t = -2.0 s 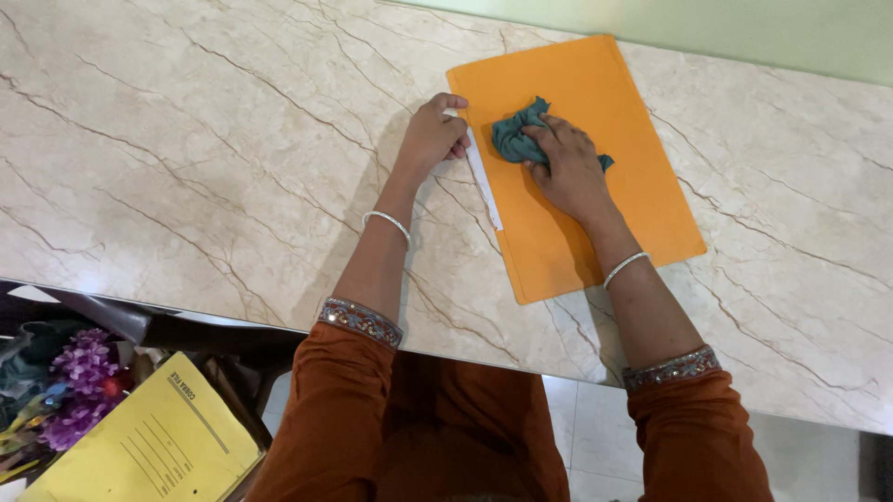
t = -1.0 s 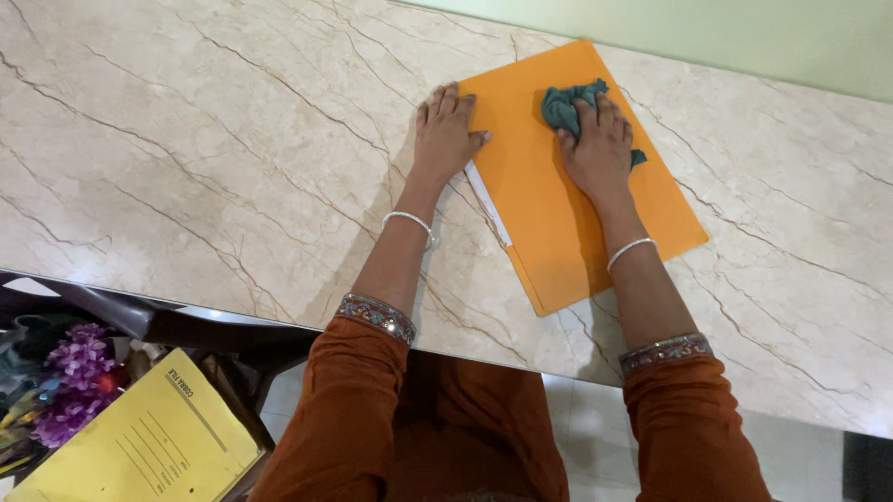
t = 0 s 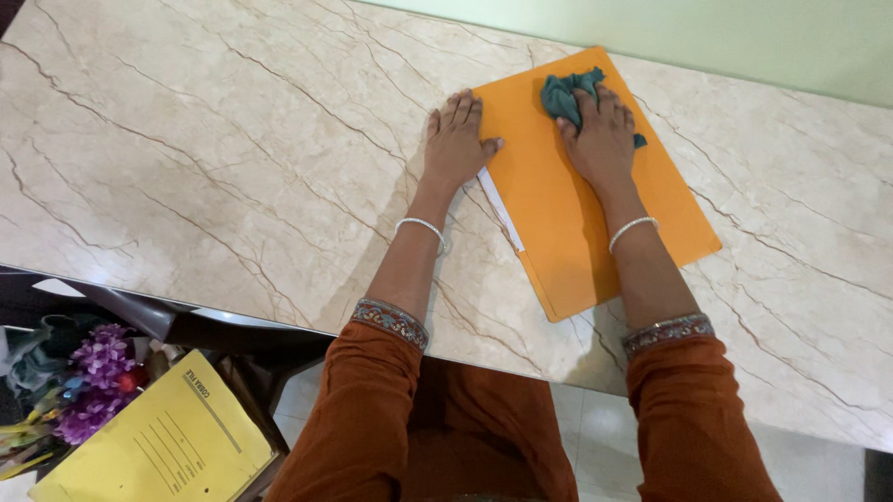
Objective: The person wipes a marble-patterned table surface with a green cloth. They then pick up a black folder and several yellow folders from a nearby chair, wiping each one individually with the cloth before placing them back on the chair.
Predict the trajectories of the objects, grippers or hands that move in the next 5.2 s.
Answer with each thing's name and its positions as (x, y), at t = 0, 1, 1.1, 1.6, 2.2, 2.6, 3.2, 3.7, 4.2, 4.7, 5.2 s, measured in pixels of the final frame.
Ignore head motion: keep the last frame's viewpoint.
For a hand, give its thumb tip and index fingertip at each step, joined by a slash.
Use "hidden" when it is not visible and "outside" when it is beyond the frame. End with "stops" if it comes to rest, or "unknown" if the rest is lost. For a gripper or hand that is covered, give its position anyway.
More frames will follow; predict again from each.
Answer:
orange folder: (583, 181) (552, 213) (554, 213) (549, 191) (556, 193) (564, 179) (580, 172) (574, 177) (559, 187) (593, 206) (619, 257)
green cloth: (573, 98) (490, 255) (479, 228) (487, 97) (511, 286) (590, 165) (502, 67) (560, 187) (641, 194) (703, 204) (625, 282)
left hand: (499, 144)/(475, 99) (499, 147)/(479, 103) (497, 142)/(481, 101) (494, 108)/(467, 74) (508, 129)/(482, 85) (511, 135)/(486, 88) (514, 139)/(488, 86) (512, 143)/(485, 89) (518, 145)/(493, 104) (570, 179)/(544, 140) (538, 183)/(574, 158)
right hand: (561, 122)/(580, 90) (490, 292)/(489, 247) (481, 263)/(481, 222) (476, 119)/(477, 83) (528, 318)/(514, 281) (589, 198)/(601, 160) (499, 96)/(515, 57) (564, 216)/(572, 180) (631, 215)/(658, 188) (684, 227)/(722, 198) (646, 326)/(664, 289)

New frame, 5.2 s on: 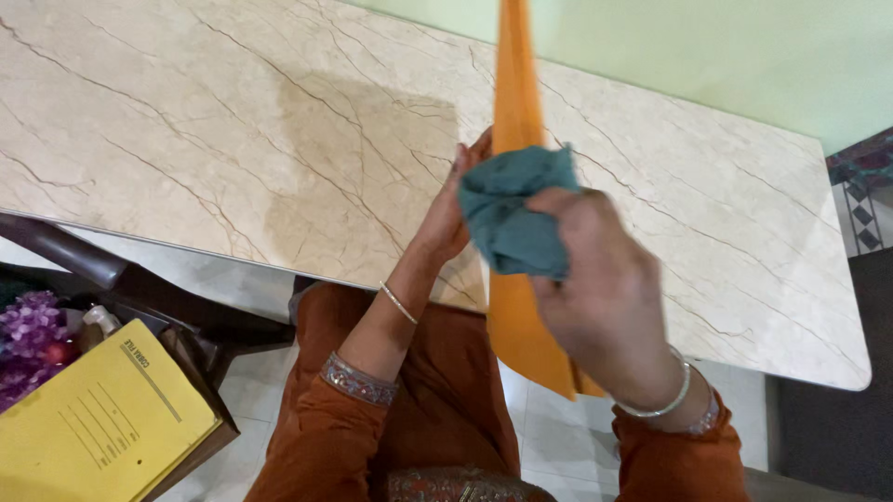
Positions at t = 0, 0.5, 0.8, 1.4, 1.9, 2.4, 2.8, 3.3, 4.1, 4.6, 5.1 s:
orange folder: (527, 209) (437, 213) (450, 204) (450, 205) (442, 218) (452, 214) (449, 212) (421, 208) (353, 209) (267, 330) outside
green cloth: (516, 209) (343, 248) (421, 246) (397, 144) (463, 119) (431, 234) (427, 273) (530, 218) (438, 335) (438, 335) hidden
left hand: (464, 148)/(502, 135) (358, 170)/(383, 163) (379, 177)/(370, 143) (382, 178)/(373, 140) (372, 172)/(361, 137) (377, 162)/(370, 128) (368, 169)/(366, 132) (331, 195)/(309, 162) (238, 229)/(232, 205) (84, 404)/(107, 375) outside
right hand: (537, 254)/(543, 208) (368, 278)/(355, 247) (426, 278)/(431, 242) (393, 170)/(410, 139) (458, 140)/(478, 115) (425, 267)/(443, 232) (436, 309)/(433, 270) (523, 235)/(555, 208) (438, 268)/(445, 236) (387, 258)/(389, 249) (353, 243)/(361, 230)

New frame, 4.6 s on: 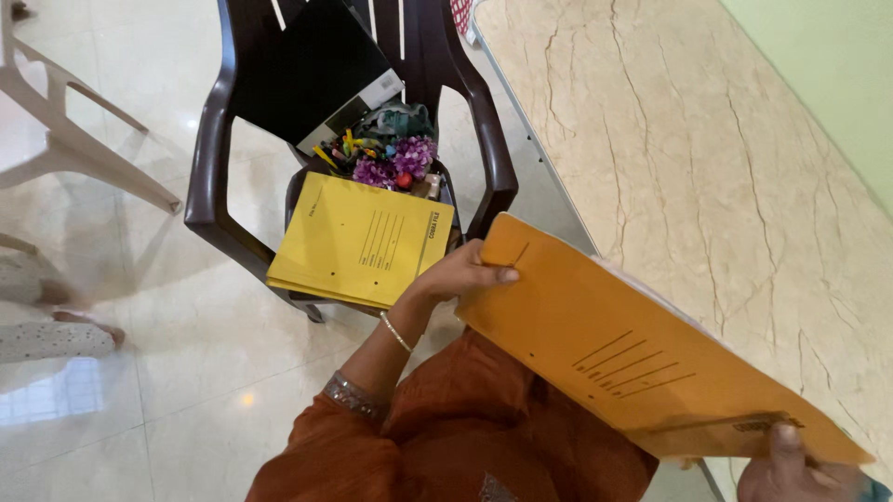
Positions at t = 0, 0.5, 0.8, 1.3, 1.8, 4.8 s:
orange folder: (635, 356) (370, 88) (306, 23) (281, 27) (279, 50) (413, 124)
yellow folder: (361, 241) (361, 241) (361, 241) (361, 241) (361, 241) (329, 211)
left hand: (515, 278)/(523, 268) (280, 116)/(276, 112) (233, 41)/(228, 41) (217, 72)/(202, 61) (229, 110)/(212, 91) (385, 254)/(397, 243)
right hand: (785, 420)/(780, 409) (720, 354)/(726, 348) (720, 343)/(720, 338) (719, 338)/(710, 335) (707, 339)/(700, 334) unknown

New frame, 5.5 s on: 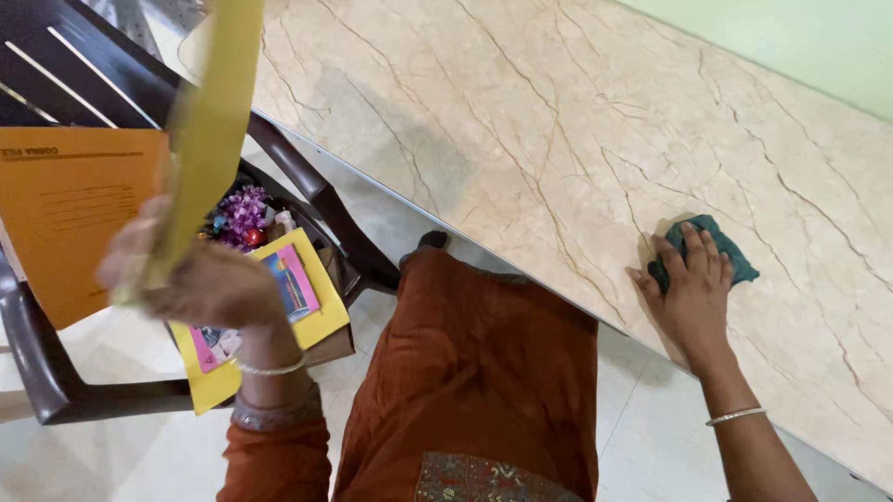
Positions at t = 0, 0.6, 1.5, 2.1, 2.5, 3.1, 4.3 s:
green cloth: (702, 252) (764, 252) (576, 225) (632, 99) (561, 129) (564, 142) (572, 166)
yellow folder: (212, 125) (611, 206) (585, 183) (595, 189) (606, 213) (614, 235) (621, 203)
left hand: (163, 262)/(160, 239) (534, 285)/(554, 292) (555, 100)/(544, 72) (539, 74)/(537, 41) (531, 75)/(532, 46) (546, 83)/(546, 72) (568, 92)/(570, 84)
right hand: (632, 275)/(659, 239) (770, 260)/(807, 222) (562, 239)/(552, 204) (590, 89)/(616, 58) (526, 133)/(539, 96) (542, 148)/(554, 112) (555, 172)/(566, 135)

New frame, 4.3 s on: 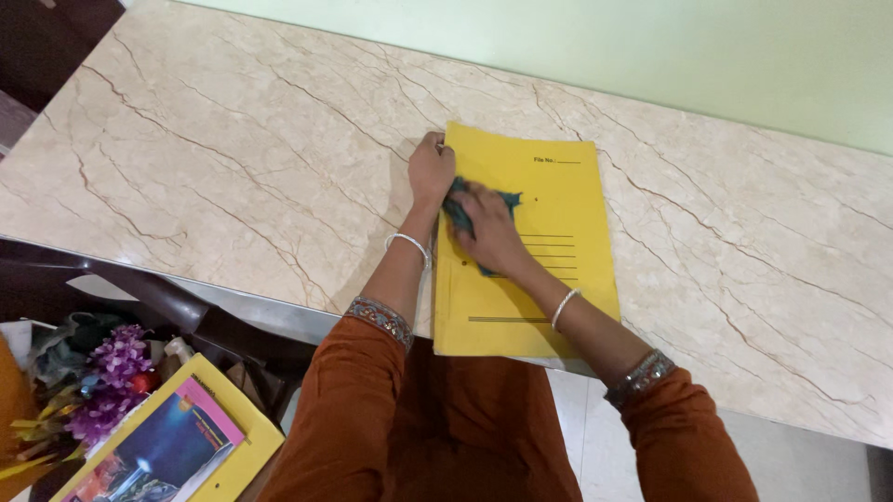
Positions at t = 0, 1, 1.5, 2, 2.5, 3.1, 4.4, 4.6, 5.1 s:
green cloth: (472, 211) (566, 171) (570, 173) (549, 273) (491, 215) (593, 161) (456, 280) (452, 281) (653, 279)
yellow folder: (525, 241) (530, 221) (525, 211) (524, 221) (527, 229) (527, 240) (532, 233) (533, 230) (595, 227)
left hand: (448, 147)/(447, 139) (436, 140)/(435, 123) (464, 153)/(462, 127) (468, 150)/(469, 126) (473, 159)/(479, 126) (472, 159)/(477, 132) (477, 159)/(474, 129) (477, 159)/(474, 129) (473, 125)/(476, 118)
right hand: (455, 230)/(456, 194) (546, 188)/(556, 152) (550, 187)/(564, 154) (522, 302)/(533, 265) (482, 238)/(478, 206) (570, 175)/(590, 145) (425, 318)/(432, 279) (438, 310)/(434, 280) (621, 285)/(662, 276)

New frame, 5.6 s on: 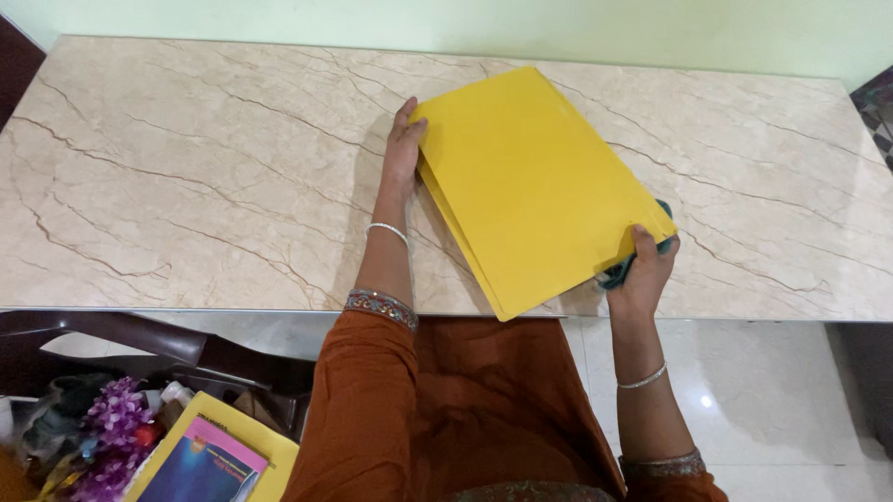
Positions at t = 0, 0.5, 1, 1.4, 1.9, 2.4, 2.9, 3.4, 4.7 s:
green cloth: (635, 258) (664, 235) (504, 251) (501, 174) (478, 124) (462, 190) (506, 238) (572, 203) (594, 133)
yellow folder: (537, 188) (527, 211) (516, 221) (523, 222) (540, 211) (539, 210) (541, 207) (540, 189) (538, 176)
left hand: (425, 122)/(419, 99) (429, 138)/(436, 118) (431, 144)/(417, 116) (436, 151)/(426, 119) (434, 147)/(429, 118) (423, 141)/(429, 126) (423, 141)/(430, 127) (422, 139)/(431, 130) (423, 145)/(414, 123)
right hand: (644, 229)/(660, 218) (666, 235)/(681, 220) (494, 290)/(487, 246) (491, 198)/(494, 163) (459, 140)/(474, 109) (447, 230)/(448, 181) (501, 276)/(493, 236) (559, 225)/(567, 190) (579, 146)/(601, 119)

